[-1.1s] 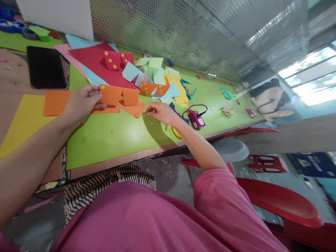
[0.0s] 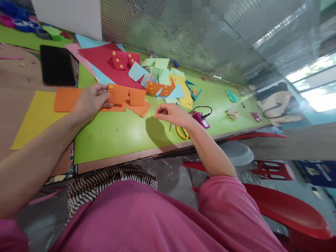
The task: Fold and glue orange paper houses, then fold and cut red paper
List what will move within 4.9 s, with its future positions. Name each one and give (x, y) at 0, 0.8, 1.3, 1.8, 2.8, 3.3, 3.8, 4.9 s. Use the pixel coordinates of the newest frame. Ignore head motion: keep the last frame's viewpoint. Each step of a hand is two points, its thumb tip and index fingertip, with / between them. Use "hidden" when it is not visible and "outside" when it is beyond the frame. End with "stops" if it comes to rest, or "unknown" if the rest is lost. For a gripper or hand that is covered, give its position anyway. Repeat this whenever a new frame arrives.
folded orange paper house: (127, 96) (117, 95) (118, 95) (127, 93) (125, 94) (126, 94) (125, 92) (125, 91)
blue hot glue gun: (179, 114) (179, 114) (179, 114) (179, 114) (179, 114) (179, 114) (181, 108) (134, 102)
right hand: (154, 115)/(156, 116) (119, 92)/(117, 94) (119, 91)/(119, 90) (117, 106)/(114, 94) (133, 96)/(131, 93) (183, 117)/(182, 109) (180, 114)/(181, 109) (126, 108)/(128, 107)

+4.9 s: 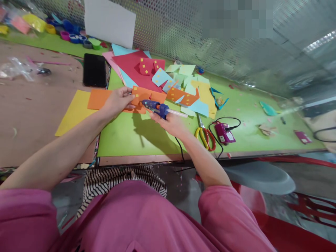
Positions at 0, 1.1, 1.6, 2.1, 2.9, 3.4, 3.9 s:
blue hot glue gun: (158, 108) (155, 109) (156, 109) (162, 110) (156, 110) (189, 119) (196, 123)
right hand: (148, 112)/(149, 112) (146, 113)/(150, 116) (146, 113)/(150, 117) (149, 115)/(154, 119) (145, 114)/(150, 116) (178, 123)/(188, 123) (183, 121)/(182, 120)

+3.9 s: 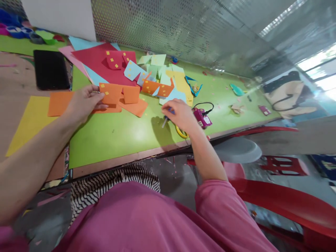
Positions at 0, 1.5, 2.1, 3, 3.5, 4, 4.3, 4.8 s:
folded orange paper house: (120, 94) (122, 95) (113, 91) (121, 92) (123, 91) (120, 95) stops
left hand: (104, 95)/(104, 92) (105, 95)/(105, 92) (107, 94)/(107, 91) (105, 94)/(105, 91) (106, 95)/(105, 92) (110, 96)/(109, 94) stops
right hand: (161, 112)/(161, 111) (144, 113)/(143, 113) (117, 97)/(114, 101) (116, 110)/(113, 101) (116, 105)/(112, 99) (118, 102)/(116, 101) (117, 105)/(117, 104) (119, 105)/(118, 104)

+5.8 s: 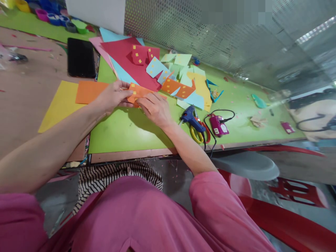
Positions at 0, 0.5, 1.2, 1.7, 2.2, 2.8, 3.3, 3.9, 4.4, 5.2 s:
folded orange paper house: (142, 92) (144, 93) (138, 93) (135, 96) (134, 97) (135, 99) stops
blue hot glue gun: (191, 117) (191, 117) (191, 117) (190, 116) (186, 102) (160, 95) (158, 98) (157, 99) stops
tiny yellow paper square: hidden (135, 97) (125, 95) (123, 99) (123, 101) hidden hidden (126, 106) stops
left hand: (133, 92)/(130, 88) (132, 89)/(130, 86) (113, 73)/(115, 73) (133, 85)/(129, 88) (134, 81)/(131, 85) (132, 84)/(132, 88) (134, 86)/(132, 90) (136, 90)/(133, 93) (134, 92)/(132, 95) (134, 92)/(130, 95)
right hand: (139, 102)/(135, 101) (148, 92)/(146, 91) (200, 110)/(198, 112) (192, 124)/(193, 119) (190, 114)/(180, 112) (153, 102)/(157, 112) (152, 105)/(158, 113) stops

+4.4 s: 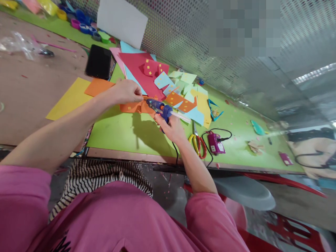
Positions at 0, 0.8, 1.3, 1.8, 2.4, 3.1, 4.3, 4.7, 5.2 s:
blue hot glue gun: (161, 108) (161, 108) (161, 108) (161, 110) (162, 110) (161, 111) (161, 111) (176, 122) (192, 129)
right hand: (155, 114)/(159, 121) (154, 113)/(159, 121) (154, 113)/(161, 121) (153, 115)/(163, 124) (155, 115)/(160, 121) (154, 115)/(161, 122) (154, 115)/(159, 122) (169, 126)/(176, 126) (189, 134)/(193, 131)

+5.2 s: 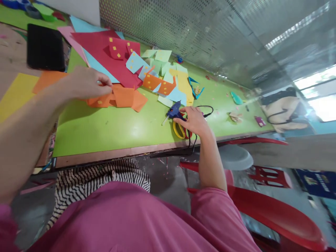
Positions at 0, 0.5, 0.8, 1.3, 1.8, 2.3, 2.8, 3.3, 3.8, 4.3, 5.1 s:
folded orange paper house: (112, 97) (100, 78) (103, 82) (108, 89) (109, 90) (110, 93) (109, 95) (109, 95) (112, 98) stops
long orange paper sheet: (52, 80) (70, 94) (67, 99) (60, 100) (27, 88) stops
small orange paper offcut: (139, 102) (124, 102) (114, 110) (115, 112) stops
tiny yellow paper square: (100, 102) (86, 87) (89, 90) (93, 95) (95, 96) (96, 97) (100, 99) (101, 100) (99, 102) stops
tiny yellow paper square: hidden hidden hidden hidden hidden (128, 83) (118, 84) (117, 87) (117, 90) stops
left hand: (108, 88)/(107, 90) (93, 62)/(88, 70) (98, 69)/(93, 77) (99, 79)/(99, 82) (100, 81)/(101, 84) (103, 82)/(105, 85) (107, 83)/(110, 87) (108, 84)/(110, 89) (109, 87)/(112, 90) (112, 88)/(112, 90) (110, 89)/(109, 91)
right hand: (173, 117)/(177, 113) (122, 120)/(124, 113) (127, 108)/(125, 109) (136, 95)/(133, 93) (138, 96)/(136, 96) (126, 82)/(130, 79) (119, 80)/(118, 79) (122, 80)/(122, 80) (128, 97)/(116, 91) (127, 100)/(116, 92) (132, 93)/(125, 85)

